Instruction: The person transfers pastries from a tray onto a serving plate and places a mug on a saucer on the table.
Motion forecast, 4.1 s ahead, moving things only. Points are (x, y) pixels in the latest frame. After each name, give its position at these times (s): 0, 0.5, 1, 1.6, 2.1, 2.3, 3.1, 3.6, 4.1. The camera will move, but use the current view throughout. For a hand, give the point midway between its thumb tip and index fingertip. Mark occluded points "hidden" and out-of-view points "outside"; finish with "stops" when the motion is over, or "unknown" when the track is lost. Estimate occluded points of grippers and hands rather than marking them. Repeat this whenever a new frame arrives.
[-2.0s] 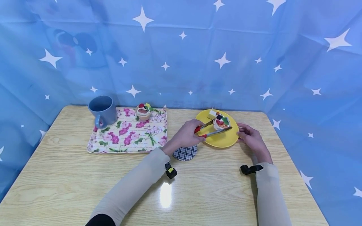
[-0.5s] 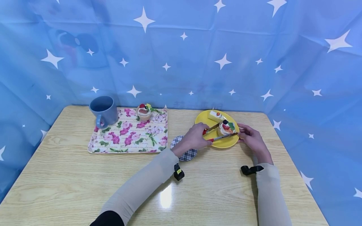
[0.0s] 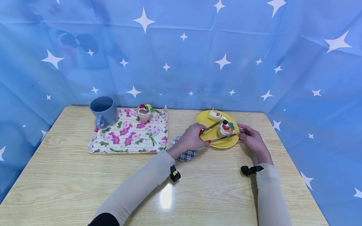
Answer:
metal tongs with red handles: (208, 136) (205, 137) (201, 137) (197, 136) (189, 133) (186, 132) (172, 129) (165, 127) (159, 125)
left hand: (213, 137) (210, 138) (206, 139) (202, 138) (195, 135) (192, 133) (179, 128) (171, 126) (164, 124)

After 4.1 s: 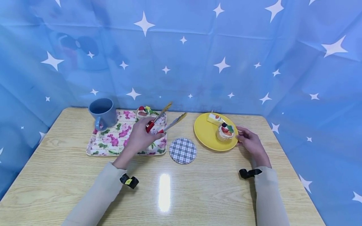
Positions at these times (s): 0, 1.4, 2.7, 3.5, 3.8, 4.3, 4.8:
metal tongs with red handles: (158, 127) (138, 123) (131, 123) (130, 125) stops
left hand: (164, 126) (145, 123) (137, 122) (135, 125) stops

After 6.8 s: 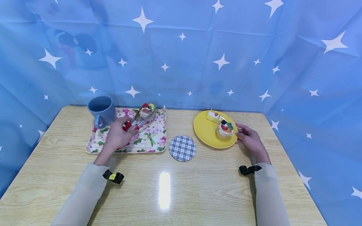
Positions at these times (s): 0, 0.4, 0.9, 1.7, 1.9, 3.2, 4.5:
metal tongs with red handles: (134, 124) (136, 125) (139, 125) (146, 128) (148, 129) (162, 128) (177, 127)
cupcake with red berry and pink topping: (147, 110) (149, 111) (154, 112) (162, 114) (164, 115) (179, 115) (193, 116)
left hand: (139, 125) (141, 126) (146, 126) (153, 128) (155, 129) (169, 128) (184, 127)

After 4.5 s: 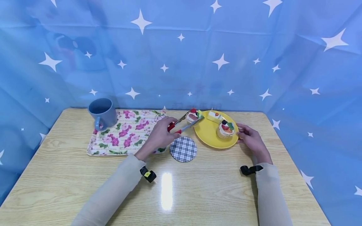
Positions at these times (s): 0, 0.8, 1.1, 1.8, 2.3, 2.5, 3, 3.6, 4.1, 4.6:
metal tongs with red handles: (178, 127) (187, 128) (190, 128) (192, 130) (192, 130) (190, 130) (186, 133) (179, 136) (172, 136) (163, 135)
cupcake with red berry and pink topping: (193, 116) (203, 119) (205, 120) (207, 122) stops
left hand: (184, 128) (194, 129) (196, 129) (198, 131) (196, 131) (196, 131) (192, 134) (186, 136) (179, 135) (169, 135)

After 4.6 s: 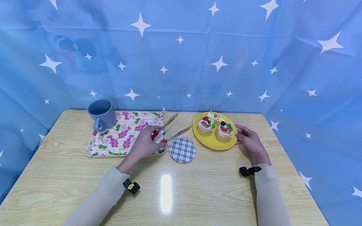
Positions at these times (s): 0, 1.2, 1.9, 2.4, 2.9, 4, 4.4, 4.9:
metal tongs with red handles: (162, 136) (137, 139) (125, 146) (119, 153) (113, 159) (111, 171) stops
left hand: (168, 136) (143, 139) (131, 144) (126, 152) (119, 157) (114, 170) (117, 173) (114, 167)

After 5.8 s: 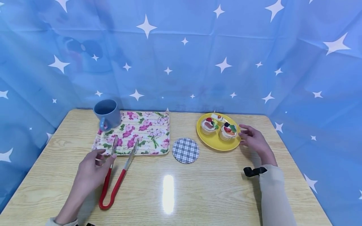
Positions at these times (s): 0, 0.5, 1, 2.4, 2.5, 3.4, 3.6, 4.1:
left hand: (114, 153) (109, 143) (106, 134) (110, 125) (111, 125) stops
right hand: (244, 129) (245, 129) (245, 126) (226, 130) (225, 130) (216, 136) (211, 138) (202, 147)

